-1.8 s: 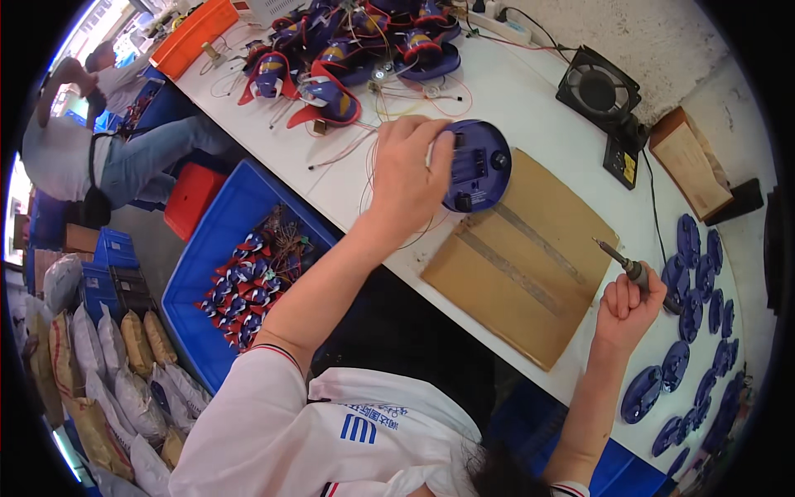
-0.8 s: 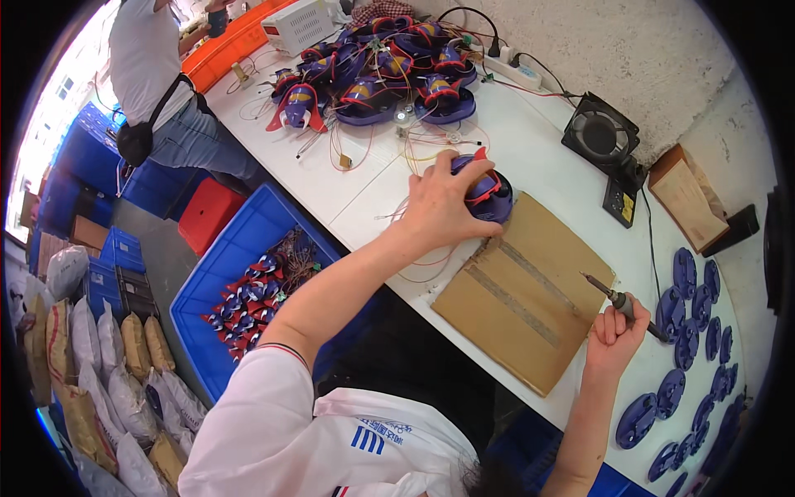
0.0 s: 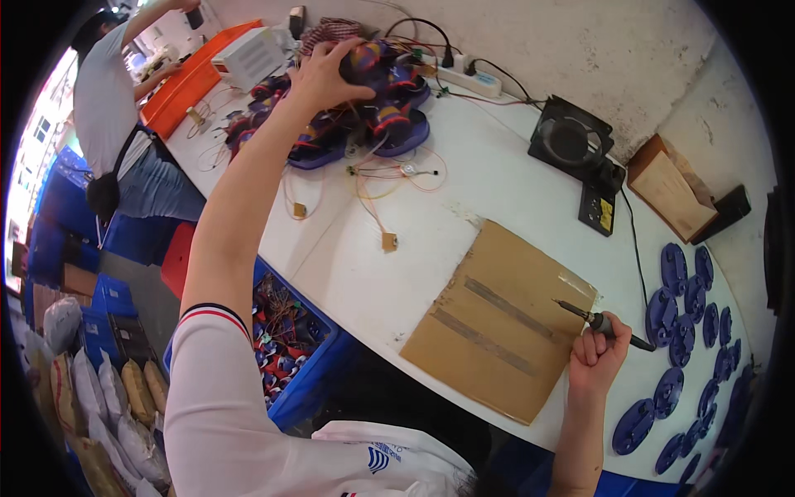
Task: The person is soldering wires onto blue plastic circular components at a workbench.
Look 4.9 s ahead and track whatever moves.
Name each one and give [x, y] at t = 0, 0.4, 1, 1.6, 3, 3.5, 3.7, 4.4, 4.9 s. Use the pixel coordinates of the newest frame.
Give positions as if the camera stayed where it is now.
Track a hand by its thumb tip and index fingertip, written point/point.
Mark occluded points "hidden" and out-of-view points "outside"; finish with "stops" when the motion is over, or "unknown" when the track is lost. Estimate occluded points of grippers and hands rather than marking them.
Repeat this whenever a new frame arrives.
soldering iron: [600, 323] [614, 294] [671, 296] [623, 317] [635, 309] [620, 312] [616, 312] stops
blue round plastic base: [662, 317] [662, 317] [591, 320] [505, 322] [487, 340] stops
blue and red toy body with wires: hidden hidden hidden hidden [291, 316] [160, 169] [222, 167] [337, 171] [337, 171]
left hand: [369, 92]/[357, 39] [538, 273]/[555, 257] [569, 349]/[599, 308] [485, 366]/[512, 289] [303, 331]/[285, 305] [205, 164]/[188, 109] outside [443, 225]/[457, 169] [503, 160]/[485, 139]
right hand: [619, 316]/[607, 318] [632, 284]/[620, 285] [685, 292]/[676, 290] [639, 312]/[627, 309] [649, 308]/[639, 316] [632, 307]/[624, 314] [628, 307]/[620, 310] stops

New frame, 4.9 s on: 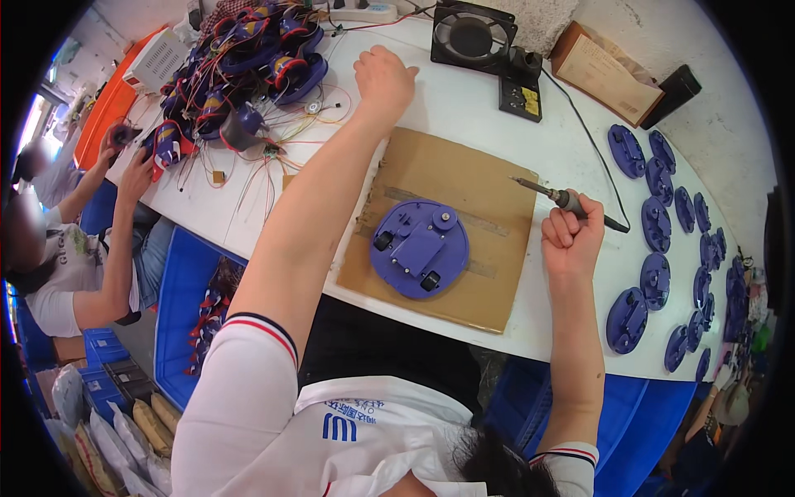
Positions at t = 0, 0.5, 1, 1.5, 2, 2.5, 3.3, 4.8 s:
soldering iron: [568, 200] [536, 213] [527, 229] [523, 229] [525, 229] [530, 227] [528, 227] [542, 223]
left hand: [411, 76]/[388, 61] [409, 141]/[413, 136] [421, 251]/[421, 250] [423, 245]/[422, 247] [424, 245]/[425, 245] [428, 244]/[427, 244] [428, 244]/[427, 242] [372, 37]/[366, 47]
right hand: [583, 195]/[570, 193] [556, 202]/[540, 207] [548, 215]/[533, 221] [543, 214]/[529, 222] [545, 213]/[530, 219] [549, 214]/[535, 221] [549, 211]/[533, 217] [562, 206]/[548, 215]

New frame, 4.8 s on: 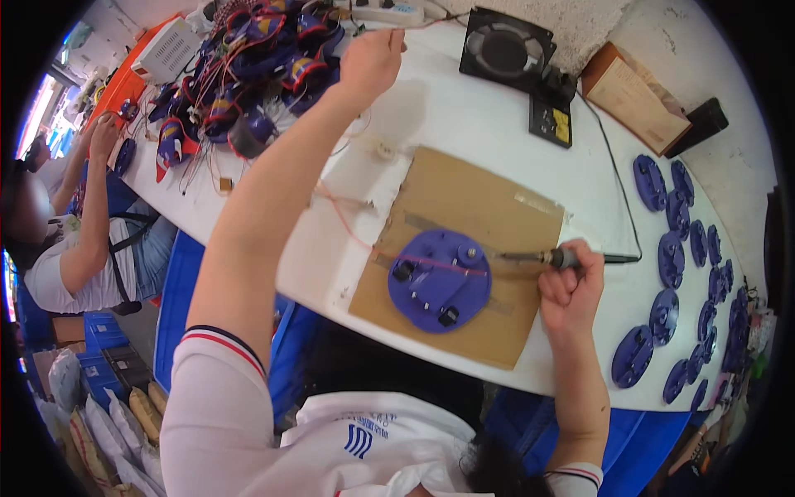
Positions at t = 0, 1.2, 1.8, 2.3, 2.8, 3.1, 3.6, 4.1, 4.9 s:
soldering iron: [563, 258] [509, 278] [509, 276] [507, 277] [510, 278] [514, 278] [550, 262] [591, 249] [567, 258]
left hand: [397, 41]/[390, 50] [392, 304]/[391, 302] [393, 307]/[394, 308] [396, 306]/[394, 307] [396, 306]/[395, 307] [397, 304]/[396, 307] [396, 306]/[394, 307] [424, 325]/[419, 259] [453, 263]/[452, 258]
right hand: [584, 242]/[570, 251] [531, 261]/[517, 268] [530, 260]/[516, 267] [529, 261]/[514, 270] [532, 261]/[518, 270] [540, 262]/[524, 268] [578, 247]/[555, 253] [611, 242]/[591, 239] [588, 245]/[571, 252]

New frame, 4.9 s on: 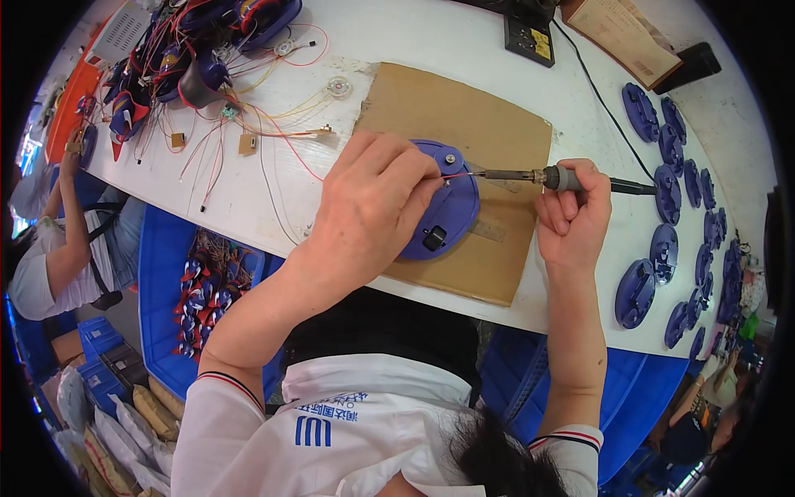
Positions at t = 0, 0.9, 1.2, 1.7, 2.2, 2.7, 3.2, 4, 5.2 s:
soldering iron: [560, 178] [538, 182] [538, 183] [538, 183] [540, 183] [548, 180] [552, 178] [583, 173] [574, 169]
blue round plastic base: [431, 201] [431, 201] [431, 201] [431, 201] [431, 201] [431, 201] [431, 201] [342, 129] [344, 120]
blue and red toy body with wires: [204, 80] [204, 80] [204, 80] [204, 80] [204, 80] [204, 80] [204, 80] [204, 80] [325, 117]
left hand: [429, 184]/[427, 176] [402, 205]/[400, 202] [404, 205]/[403, 202] [405, 206]/[404, 204] [405, 206]/[404, 202] [406, 207]/[405, 202] [408, 205]/[404, 204] [316, 143]/[296, 106] [344, 181]/[306, 66]
right hand: [583, 164]/[565, 170] [561, 168]/[545, 176] [564, 165]/[545, 172] [562, 166]/[545, 174] [566, 165]/[546, 175] [571, 166]/[551, 171] [572, 165]/[555, 169] [603, 163]/[590, 168] [588, 159]/[580, 167]

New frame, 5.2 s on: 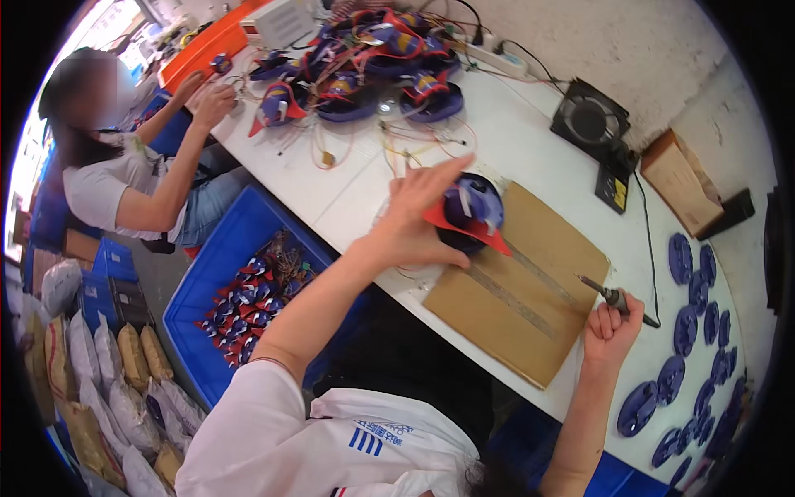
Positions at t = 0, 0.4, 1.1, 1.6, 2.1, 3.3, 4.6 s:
soldering iron: [616, 298] [615, 298] [612, 297] [612, 298] [608, 297] [589, 286] [579, 249]
blue round plastic base: [472, 214] [439, 213] [333, 153] [317, 124] hidden hidden hidden
blue and red toy body with wires: [467, 207] [425, 212] [329, 143] [315, 112] hidden hidden hidden
blue and red toy on round base: [430, 97] [430, 97] [430, 97] [430, 97] [376, 105] hidden hidden
left hand: [457, 259]/[469, 164] [435, 256]/[415, 189] [359, 163]/[281, 131] [350, 136]/[286, 100] [410, 134]/[362, 74] [416, 95]/[431, 58] [661, 441]/[681, 427]
right hand: [629, 292]/[621, 297] [627, 290]/[620, 298] [623, 290]/[617, 298] [624, 291]/[617, 294] [620, 290]/[611, 291] [602, 273]/[599, 294] [583, 237]/[567, 251]

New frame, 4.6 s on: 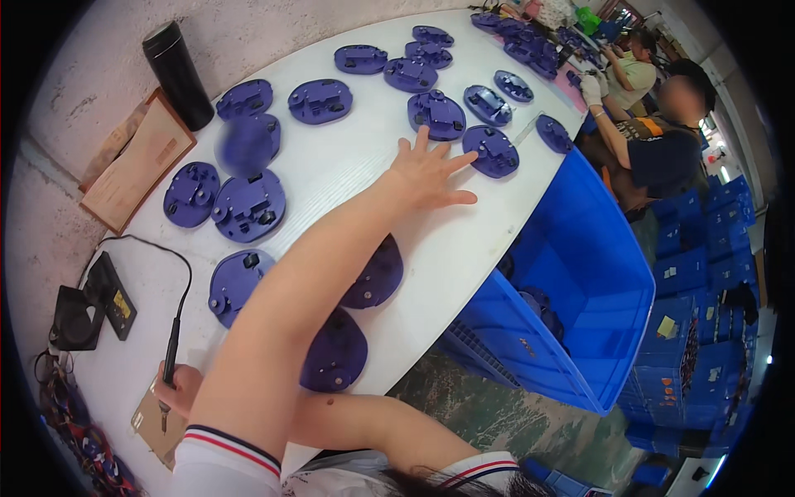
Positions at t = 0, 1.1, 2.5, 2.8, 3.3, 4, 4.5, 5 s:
soldering iron: [169, 373] [170, 375] [179, 349] [179, 344] [187, 299] [191, 296] [192, 318] [186, 333]
blue round plastic base: [328, 350] [328, 350] [209, 462] [196, 445] [196, 470] stops
blue round plastic base: [436, 114] [322, 218] [298, 243] stops
blue round plastic base: [491, 150] [415, 207] [330, 302] stops
left hand: [471, 205]/[469, 158] [447, 238]/[420, 174] [231, 484]/[155, 455] [230, 450]/[162, 445] outside outside unknown
right hand: [156, 376]/[171, 388] [158, 382]/[171, 389] [173, 335]/[174, 347] [172, 332]/[176, 344] [181, 288]/[200, 299] [184, 284]/[199, 299] [188, 303]/[194, 319] [181, 319]/[182, 333]

